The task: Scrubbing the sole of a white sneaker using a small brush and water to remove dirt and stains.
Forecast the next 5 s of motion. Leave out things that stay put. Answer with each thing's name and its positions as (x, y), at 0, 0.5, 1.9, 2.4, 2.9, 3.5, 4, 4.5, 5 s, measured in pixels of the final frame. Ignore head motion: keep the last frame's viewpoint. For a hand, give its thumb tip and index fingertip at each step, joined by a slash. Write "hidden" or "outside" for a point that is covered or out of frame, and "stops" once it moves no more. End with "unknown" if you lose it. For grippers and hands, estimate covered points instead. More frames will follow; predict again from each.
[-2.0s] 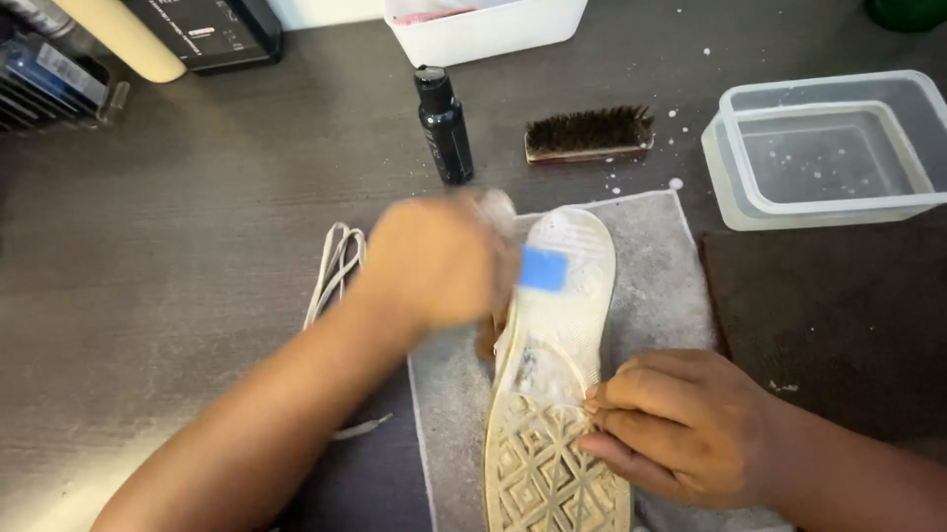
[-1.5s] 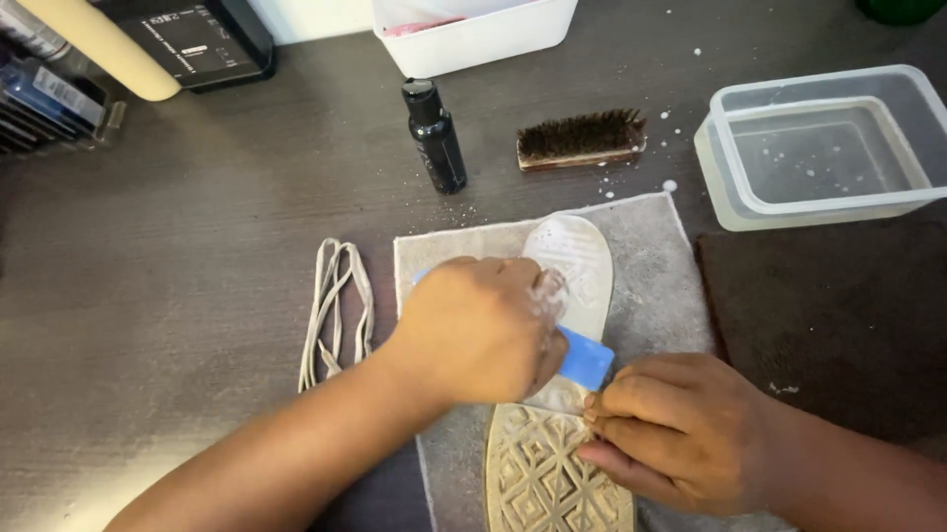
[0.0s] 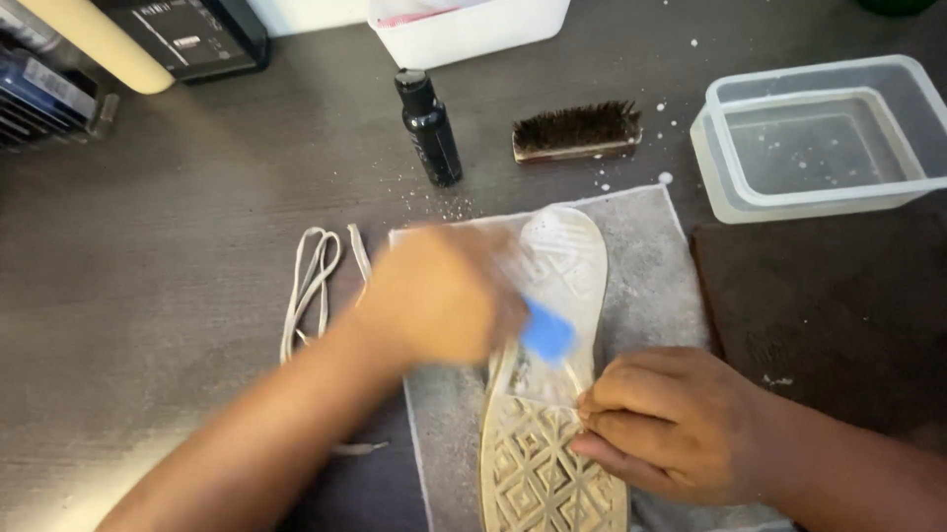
small blue scrub brush: (543, 331) (504, 265) (558, 332) (529, 287) (523, 281) (509, 292) (559, 343) (523, 268) (563, 344)
left hand: (508, 287)/(477, 297) (484, 251)/(461, 257) (537, 304)/(507, 305) (499, 260)/(473, 258) (509, 266)/(467, 273) (490, 271)/(465, 268) (539, 285)/(491, 298) (497, 250)/(481, 252) (530, 299)/(507, 287)

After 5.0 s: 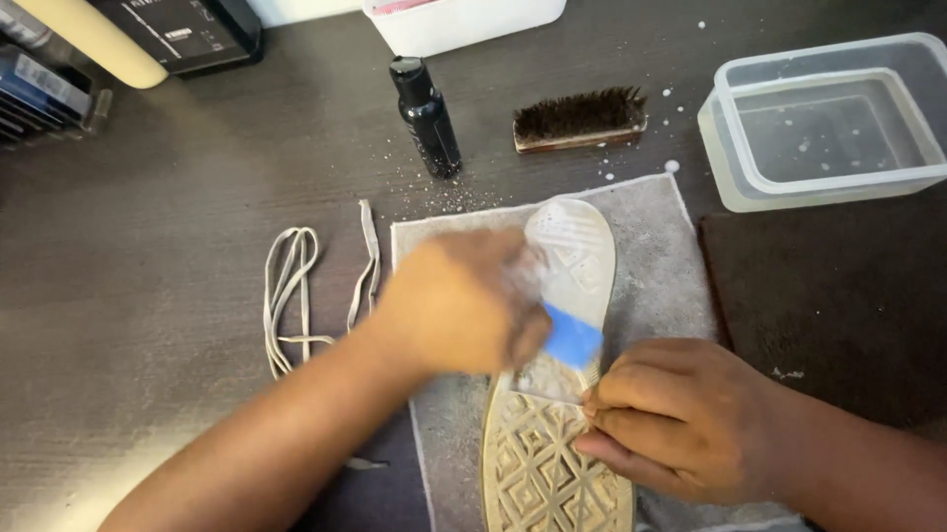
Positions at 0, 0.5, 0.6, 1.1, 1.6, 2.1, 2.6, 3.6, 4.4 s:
small blue scrub brush: (567, 337) (537, 262) (569, 342) (539, 268) (546, 303) (558, 315) (545, 274) (556, 282) (537, 230)
left hand: (533, 291)/(509, 279) (504, 250)/(478, 252) (535, 284)/(496, 291) (508, 257)/(480, 260) (519, 278)/(485, 284) (526, 271)/(493, 273) (524, 253)/(488, 259) (514, 255)/(484, 272) (498, 227)/(478, 238)

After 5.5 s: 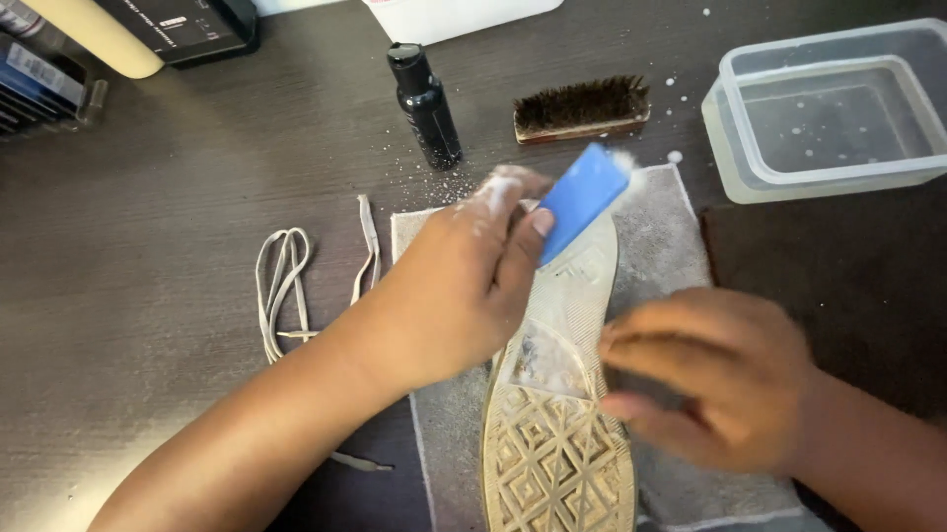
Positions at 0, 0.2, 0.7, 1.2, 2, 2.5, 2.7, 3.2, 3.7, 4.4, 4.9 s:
small blue scrub brush: (574, 204) (604, 192) (624, 188) (579, 227) (585, 204) (512, 332) (581, 194) (505, 327) (560, 199) (554, 212) (527, 244)
left hand: (541, 221)/(551, 223) (568, 239)/(582, 206) (467, 230)/(527, 223) (517, 203)/(559, 198) (522, 203)/(563, 193) (504, 208)/(546, 210) (521, 204)/(563, 204) (504, 229)/(522, 217) (512, 211)/(552, 192) (506, 215)/(547, 210) (488, 225)/(543, 224)
right hand: (604, 413)/(604, 352) (604, 377)/(634, 233) (654, 226)/(594, 168) (565, 189)/(610, 171) (581, 152)/(603, 168) (529, 222)/(540, 247) (578, 137)/(593, 154) (511, 215)/(525, 231) (559, 143)/(576, 160) (544, 152)/(574, 160) (543, 163)/(564, 172)

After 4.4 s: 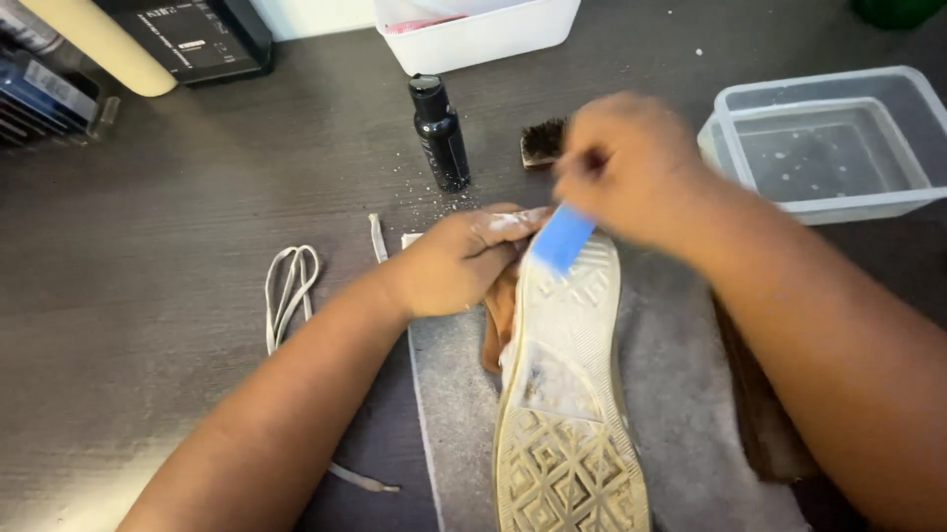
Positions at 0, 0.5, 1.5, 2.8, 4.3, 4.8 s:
small blue scrub brush: (564, 236) (537, 267) (563, 219) (534, 298) (575, 239) (562, 299)
left hand: (518, 238)/(557, 235) (499, 247)/(553, 248) (507, 245)/(566, 235) (505, 252)/(543, 253) (542, 232)/(562, 235) (532, 233)/(540, 246)
right hand: (555, 179)/(584, 187) (554, 190)/(574, 199) (561, 161)/(587, 173) (525, 222)/(554, 230) (572, 181)/(596, 195) (564, 206)/(588, 222)

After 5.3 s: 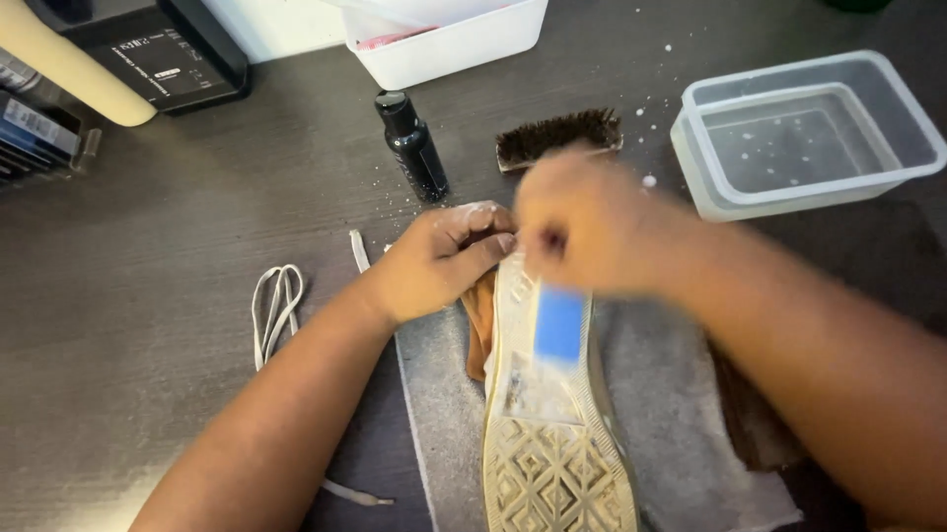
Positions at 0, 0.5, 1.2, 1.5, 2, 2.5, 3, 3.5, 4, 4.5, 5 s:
small blue scrub brush: (559, 322) (573, 268) (568, 265) (572, 268) (581, 363) (589, 304) (585, 343) (593, 377) (584, 305) (562, 409) (593, 311)
right hand: (528, 247)/(563, 254) (569, 196)/(595, 212) (555, 203)/(577, 213) (536, 205)/(569, 218) (552, 259)/(573, 275) (571, 236)/(600, 246) (564, 254)/(589, 267) (549, 294)/(577, 308) (567, 239)/(592, 244) (538, 307)/(568, 318) (566, 252)/(592, 263)

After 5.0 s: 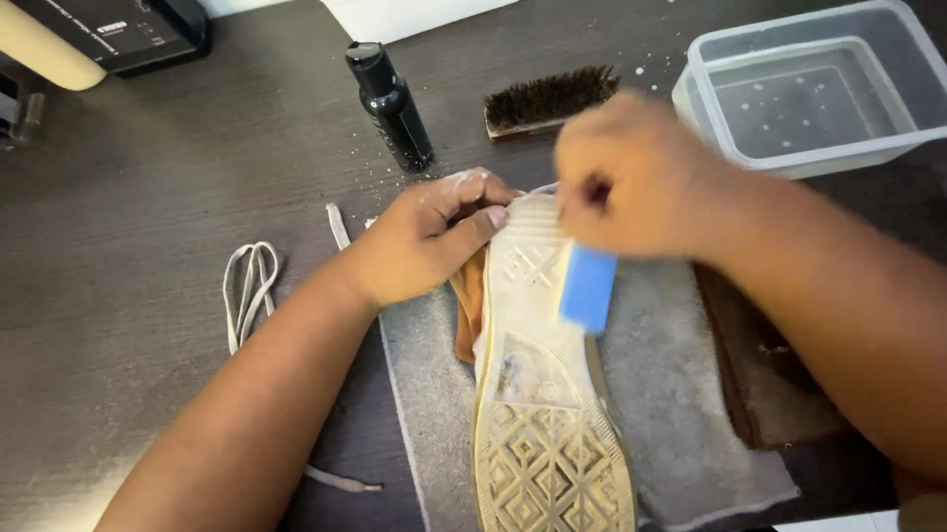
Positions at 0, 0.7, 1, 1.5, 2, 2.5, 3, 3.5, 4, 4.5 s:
small blue scrub brush: (589, 285) (588, 313) (583, 376) (581, 288) (551, 398) (577, 284) (560, 318) (559, 347) (572, 223) (510, 320)
white-soled sneaker: (543, 380) (540, 377) (537, 376) (536, 376) (523, 378) (538, 376) stops
right hand: (560, 222)/(588, 233) (562, 226)/(596, 237) (533, 285)/(567, 299) (565, 206)/(596, 219) (526, 276)/(563, 293) (561, 210)/(586, 221) (552, 224)/(574, 238) (533, 247)/(556, 257) (563, 148)/(587, 164) (514, 205)/(536, 223)

